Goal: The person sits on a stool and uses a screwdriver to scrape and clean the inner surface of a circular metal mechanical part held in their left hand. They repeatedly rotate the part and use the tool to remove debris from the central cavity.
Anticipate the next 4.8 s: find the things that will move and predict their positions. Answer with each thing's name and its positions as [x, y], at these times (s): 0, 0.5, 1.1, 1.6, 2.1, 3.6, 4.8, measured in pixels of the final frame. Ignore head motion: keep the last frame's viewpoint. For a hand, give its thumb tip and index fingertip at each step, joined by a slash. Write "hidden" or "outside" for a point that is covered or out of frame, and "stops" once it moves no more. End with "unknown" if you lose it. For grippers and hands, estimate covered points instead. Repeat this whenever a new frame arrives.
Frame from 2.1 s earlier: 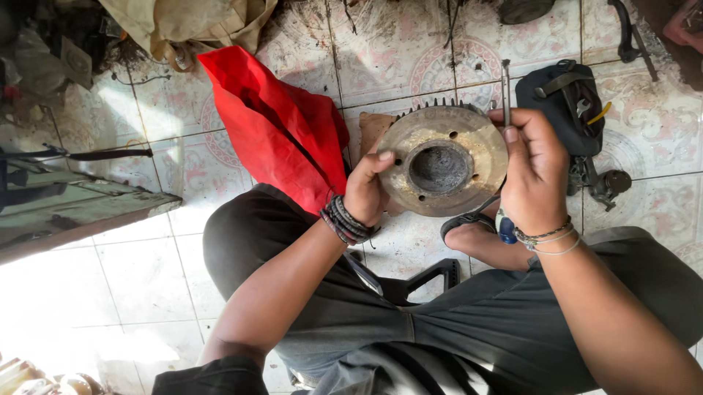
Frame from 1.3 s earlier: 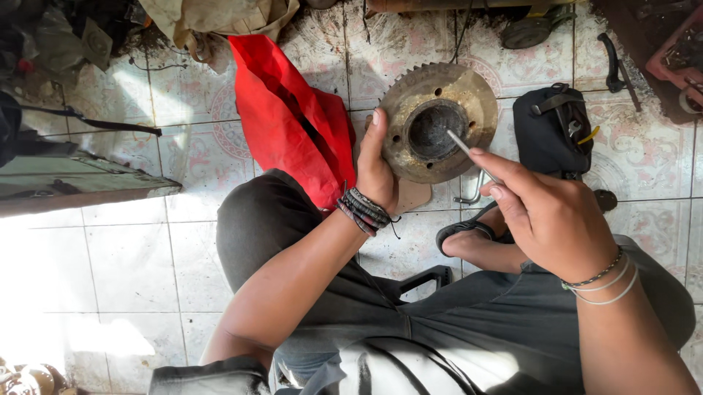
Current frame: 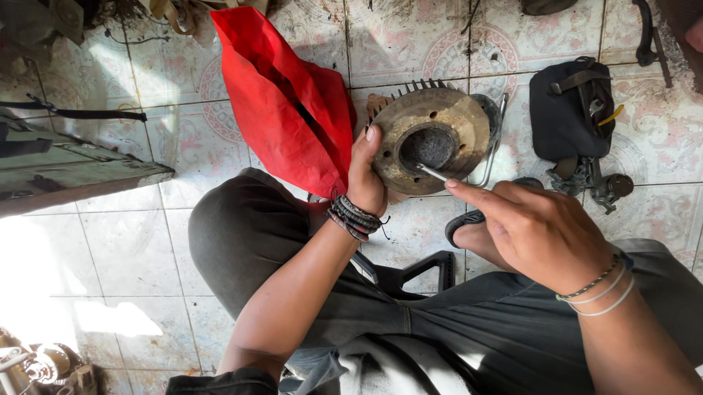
round finned metal cylinder head: [431, 140] [428, 137] [419, 131] stops
blue-handled screwdriver: [440, 177] [439, 178] [426, 168] [417, 167] [422, 172] [416, 172] [424, 169]
left hand: [376, 128]/[403, 111] [376, 127]/[398, 109] [366, 123]/[394, 108] [368, 119]/[389, 100] [363, 118]/[385, 100] [365, 118]/[388, 100] [367, 123]/[384, 105]
right hand: [462, 232]/[452, 186] [460, 236]/[450, 186] [480, 207]/[436, 174] [469, 196]/[422, 170] [470, 198]/[425, 175] [459, 200]/[420, 179] [472, 201]/[429, 173]

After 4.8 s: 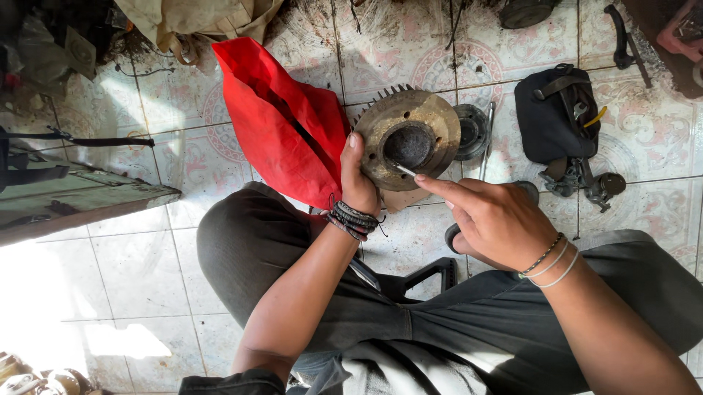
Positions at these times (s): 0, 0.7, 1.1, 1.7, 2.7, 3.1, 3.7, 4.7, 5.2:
blue-handled screwdriver: [411, 173] [407, 172] [401, 169] [403, 173] [403, 171] [403, 173] [402, 172] [398, 166] [404, 168]
left hand: [357, 134]/[373, 117] [352, 128]/[377, 111] [350, 128]/[377, 112] [350, 129]/[375, 113] [351, 130]/[375, 112] [346, 130]/[372, 112] stops
right hand: [458, 201]/[416, 176] [455, 202]/[410, 178] [449, 199]/[405, 176] [451, 202]/[406, 178] [451, 199]/[406, 175] [452, 202]/[407, 175] [452, 199]/[405, 175] [445, 195]/[403, 168] [452, 198]/[408, 172]

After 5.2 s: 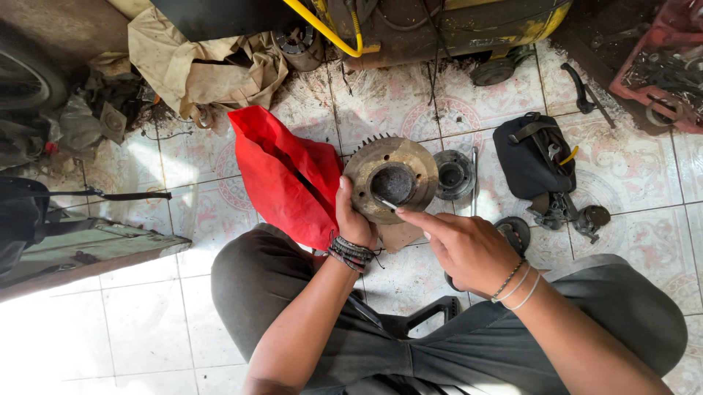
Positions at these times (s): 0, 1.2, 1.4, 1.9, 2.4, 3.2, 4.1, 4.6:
blue-handled screwdriver: [392, 206] [387, 203] [391, 207] [391, 208] [387, 204] [377, 212] [390, 206] [389, 206]
right hand: [436, 231]/[395, 209] [425, 227]/[391, 207] [434, 231]/[396, 211] [433, 232]/[394, 211] [431, 232]/[391, 208] [421, 235]/[378, 214] [434, 232]/[393, 209] [433, 233]/[392, 210]

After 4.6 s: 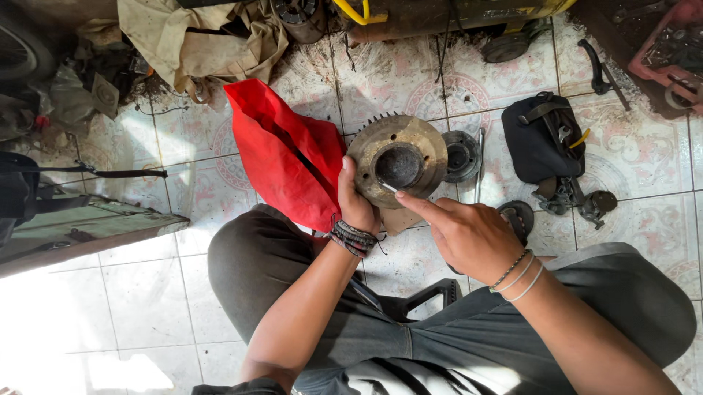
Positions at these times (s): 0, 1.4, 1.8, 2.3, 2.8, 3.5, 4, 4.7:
blue-handled screwdriver: [392, 190] [393, 193] [381, 202] [392, 190] [393, 192] [389, 180] [392, 188] [391, 188]

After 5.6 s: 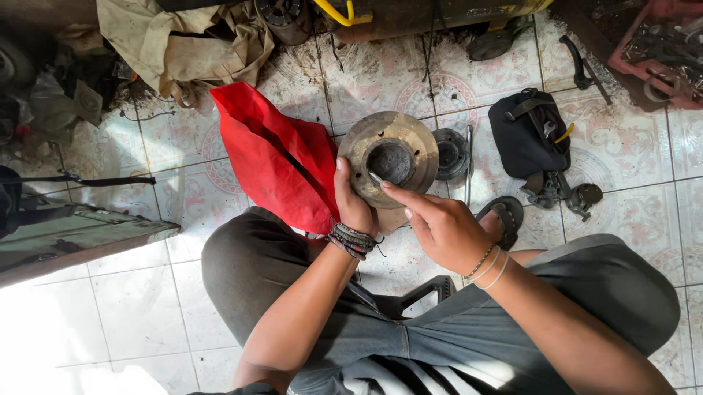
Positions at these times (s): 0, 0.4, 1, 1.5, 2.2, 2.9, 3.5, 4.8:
left hand: [339, 153]/[363, 139] [344, 153]/[365, 139] [345, 153]/[367, 139] [348, 153]/[364, 138] [358, 153]/[371, 139] [357, 155]/[369, 143] [358, 160]/[366, 150] [356, 163]/[361, 150]

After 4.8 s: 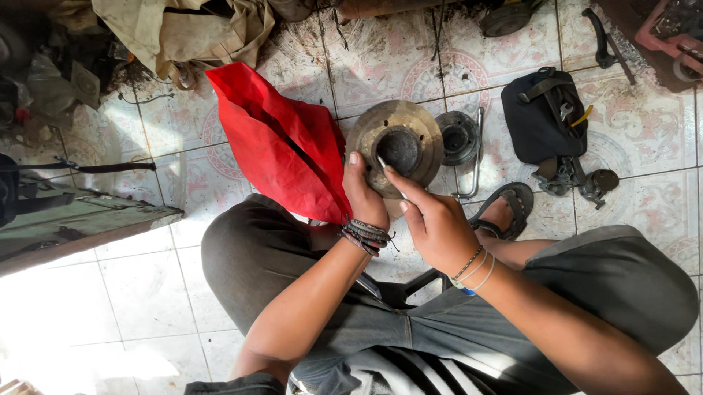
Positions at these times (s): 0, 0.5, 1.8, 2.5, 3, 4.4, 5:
round finned metal cylinder head: [394, 148] [396, 149] [398, 147] [422, 159] [394, 147] [398, 159] [407, 161]
blue-handled screwdriver: [383, 165] [385, 165] [390, 154] [387, 155] [451, 152] [434, 197] [442, 193]
left hand: [357, 152]/[363, 138] [360, 151]/[364, 137] [365, 149]/[364, 134] [387, 165]/[393, 154] [338, 138]/[376, 128] [341, 156]/[369, 138] [364, 153]/[383, 142]
right hand: [408, 200]/[385, 171] [411, 203]/[388, 174] [416, 192]/[393, 162] [407, 192]/[381, 158] [462, 170]/[444, 132] [447, 227]/[441, 199] [486, 209]/[455, 196]

